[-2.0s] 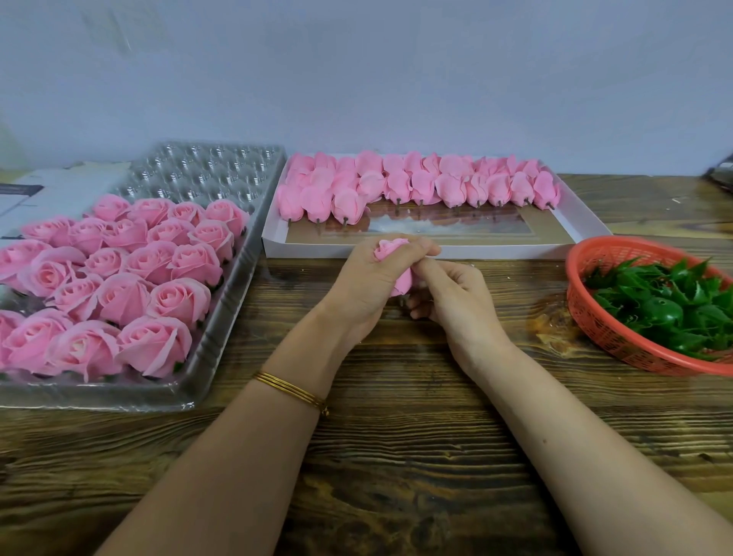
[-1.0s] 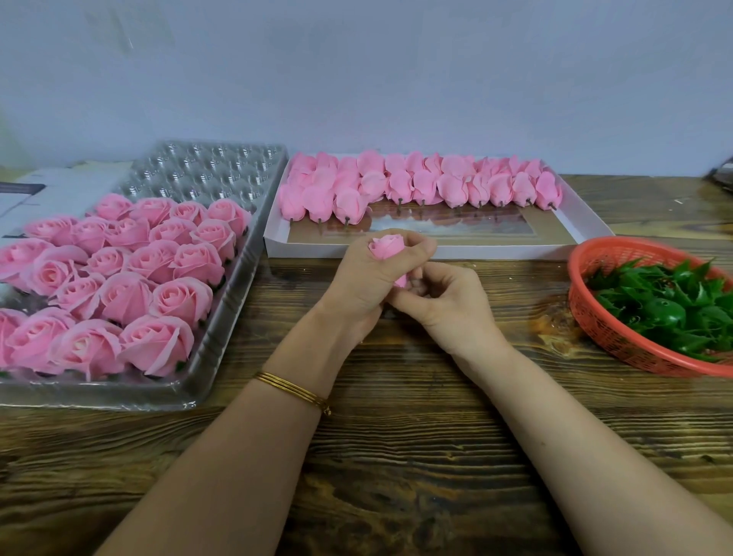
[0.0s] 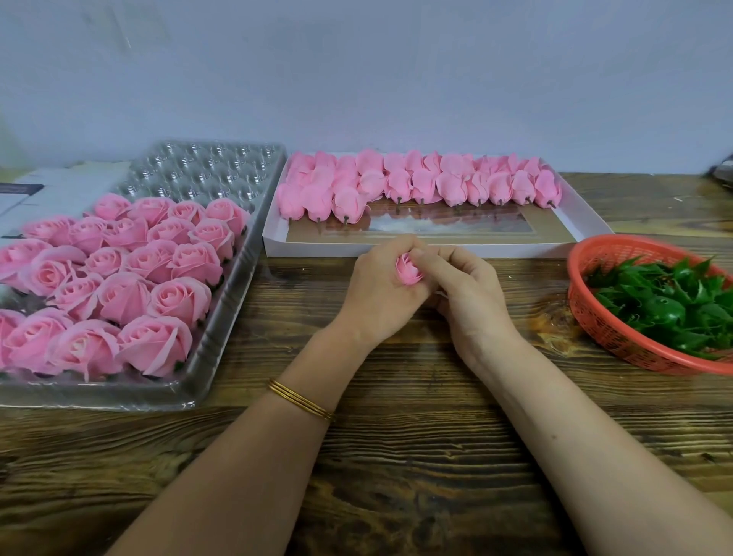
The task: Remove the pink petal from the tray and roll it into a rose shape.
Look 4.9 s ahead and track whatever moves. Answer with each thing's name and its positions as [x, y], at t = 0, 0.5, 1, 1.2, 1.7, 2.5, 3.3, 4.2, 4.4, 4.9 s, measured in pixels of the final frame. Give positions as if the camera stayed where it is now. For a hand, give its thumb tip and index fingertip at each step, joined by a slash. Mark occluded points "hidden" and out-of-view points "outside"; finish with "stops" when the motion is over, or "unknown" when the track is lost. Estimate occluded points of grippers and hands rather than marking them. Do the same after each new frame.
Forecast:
pink rose bud: [408, 269] [404, 271] [378, 247] [383, 250] [390, 253] stops
left hand: [438, 273]/[428, 271] [432, 278]/[432, 274] [413, 235]/[407, 239] [417, 236]/[411, 238] [428, 241]/[426, 239] [426, 240]/[424, 236] [427, 240]/[427, 234] [427, 238]/[430, 227] [419, 235]/[420, 226] [424, 237]/[426, 230]
right hand: [407, 257]/[413, 262] [400, 265]/[408, 264] [390, 294]/[398, 274] [373, 293]/[396, 278] [382, 291]/[394, 286] [384, 290]/[401, 287] [384, 286]/[388, 288] [384, 283]/[385, 288] [377, 286]/[380, 277] [384, 284]/[388, 286]

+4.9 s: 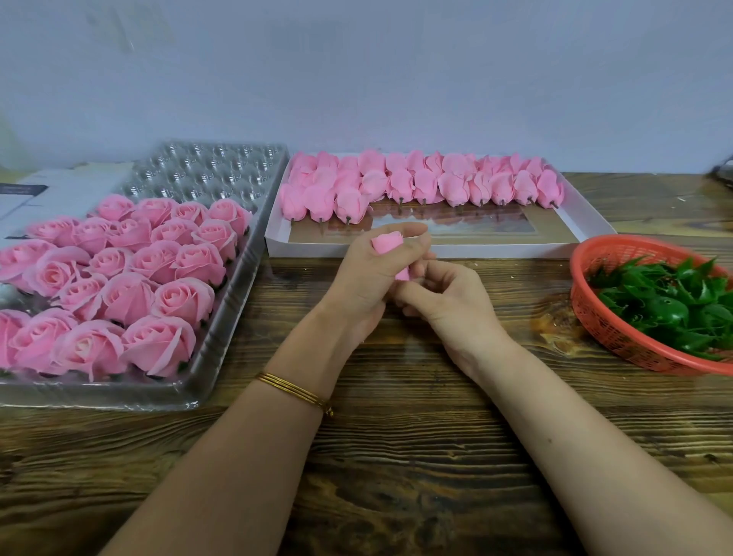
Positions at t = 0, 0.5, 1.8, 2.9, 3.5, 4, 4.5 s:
pink rose bud: [392, 252] [390, 252] [410, 266] [411, 270] [401, 259] [378, 245] [385, 252]
left hand: [426, 238]/[429, 231] [425, 238]/[421, 227] [434, 265]/[430, 237] [433, 269]/[432, 238] [424, 252]/[422, 236] [410, 230]/[402, 228] [418, 230]/[411, 225]
right hand: [386, 285]/[390, 287] [382, 291]/[389, 281] [413, 251]/[401, 253] [411, 257]/[400, 260] [422, 246]/[408, 256] [383, 290]/[394, 268] [382, 290]/[387, 273]

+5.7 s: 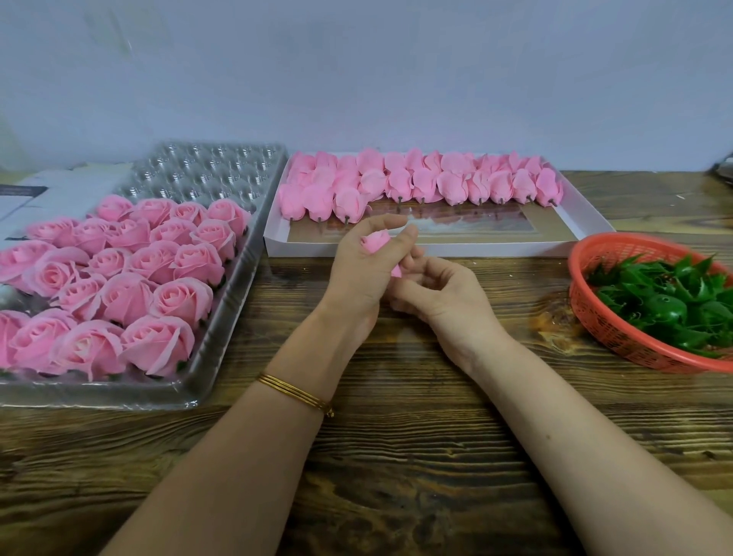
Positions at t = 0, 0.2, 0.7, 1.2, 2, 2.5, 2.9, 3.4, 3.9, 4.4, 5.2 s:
pink rose bud: [380, 249] [380, 250] [381, 246] [385, 243] [387, 242] [385, 245] [386, 241] [400, 255] [409, 265] [407, 264] [386, 247]
left hand: [416, 228]/[410, 221] [415, 230]/[410, 221] [416, 225]/[415, 218] [421, 226]/[418, 220] [426, 228]/[418, 217] [421, 228]/[411, 221] [424, 230]/[420, 220] [429, 255]/[420, 232] [437, 266]/[426, 236] [437, 268]/[426, 235] [417, 237]/[405, 226]
right hand: [381, 282]/[384, 270] [379, 288]/[389, 269] [387, 271]/[385, 274] [386, 274]/[389, 277] [387, 276]/[388, 276] [382, 284]/[391, 270] [387, 271]/[389, 276] [420, 246]/[418, 250] [410, 249]/[409, 255] [408, 251]/[411, 262] [426, 255]/[413, 258]

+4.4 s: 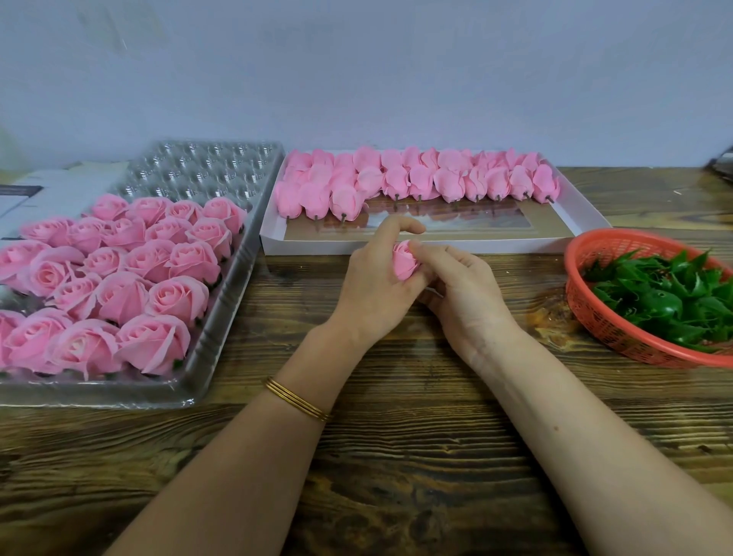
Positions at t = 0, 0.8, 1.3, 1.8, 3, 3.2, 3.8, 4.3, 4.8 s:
pink rose bud: [403, 261] [382, 244] [372, 241] [379, 244] [381, 246] [382, 245] [402, 259] [404, 263] [406, 266]
left hand: [433, 265]/[422, 232] [413, 234]/[400, 223] [407, 226]/[396, 223] [415, 225]/[408, 222] [414, 224]/[407, 215] [418, 226]/[409, 214] [426, 260]/[422, 225] [426, 267]/[425, 230] [426, 268]/[427, 232]
right hand: [404, 248]/[407, 259] [422, 252]/[409, 255] [373, 291]/[383, 274] [377, 280]/[387, 275] [380, 281]/[384, 275] [380, 284]/[379, 274] [408, 246]/[409, 249] [403, 251]/[401, 251] [405, 255]/[396, 251]

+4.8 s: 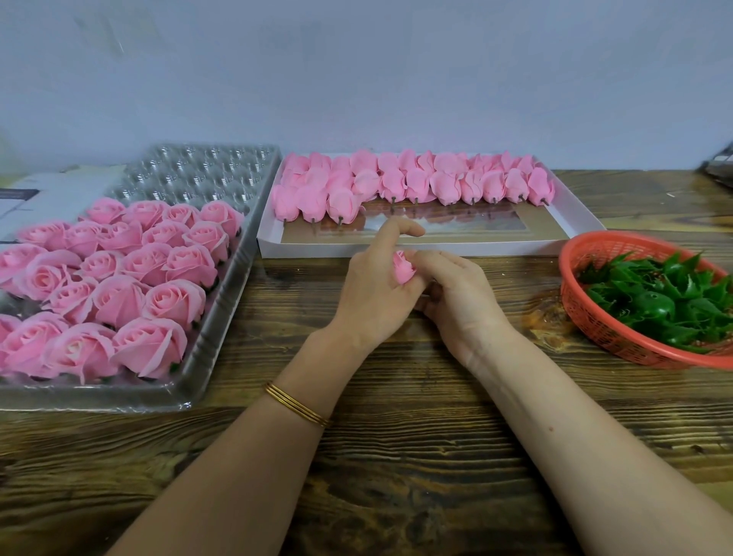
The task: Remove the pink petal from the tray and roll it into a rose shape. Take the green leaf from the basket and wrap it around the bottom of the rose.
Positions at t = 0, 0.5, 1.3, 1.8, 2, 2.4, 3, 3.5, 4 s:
pink rose bud: [402, 268] [399, 265] [369, 248] [373, 251] [374, 248] [367, 247] stops
left hand: [422, 270]/[423, 235] [420, 267]/[420, 236] [402, 225]/[391, 222] [404, 220]/[395, 217] [405, 219]/[400, 217] [398, 222]/[392, 218] [395, 226]/[387, 222] stops
right hand: [401, 258]/[392, 254] [405, 251]/[391, 259] [370, 296]/[379, 287] [371, 283]/[382, 279] [376, 280]/[381, 286] [378, 276]/[380, 281] [522, 210]/[520, 208] [600, 255]/[592, 244] [601, 280]/[595, 279]

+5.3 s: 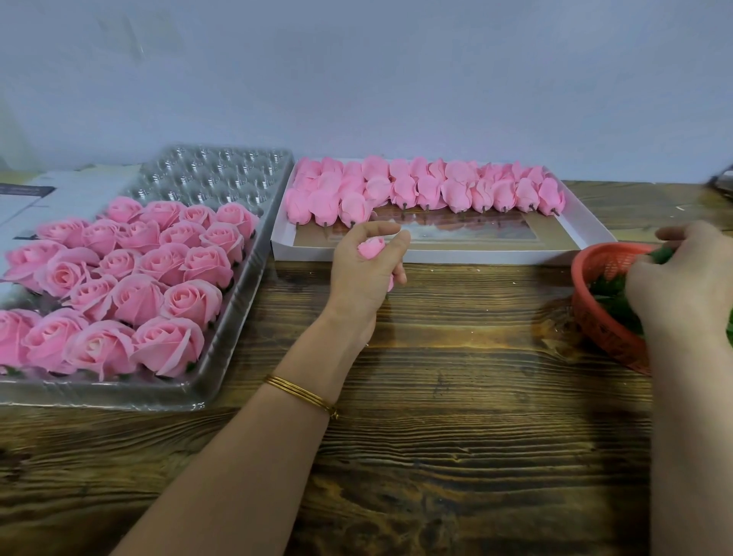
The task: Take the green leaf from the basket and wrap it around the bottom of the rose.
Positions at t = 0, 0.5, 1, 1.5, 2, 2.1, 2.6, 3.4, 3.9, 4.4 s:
pink rose bud: [374, 253] [374, 253] [375, 254] [370, 255] [371, 261] [373, 261] [384, 265] [386, 265] [390, 262] [392, 263]
green leaf calyx: [661, 253] [660, 233] [659, 209] [463, 252] [410, 291] [406, 290] [402, 288] [398, 284] stops
left hand: [407, 236]/[401, 231] [409, 237]/[404, 231] [407, 236]/[402, 232] [395, 230]/[396, 230] [382, 217]/[392, 229] [383, 216]/[389, 232] [382, 211]/[390, 243] [388, 214]/[396, 245] [391, 216]/[403, 251] [399, 219]/[411, 251]

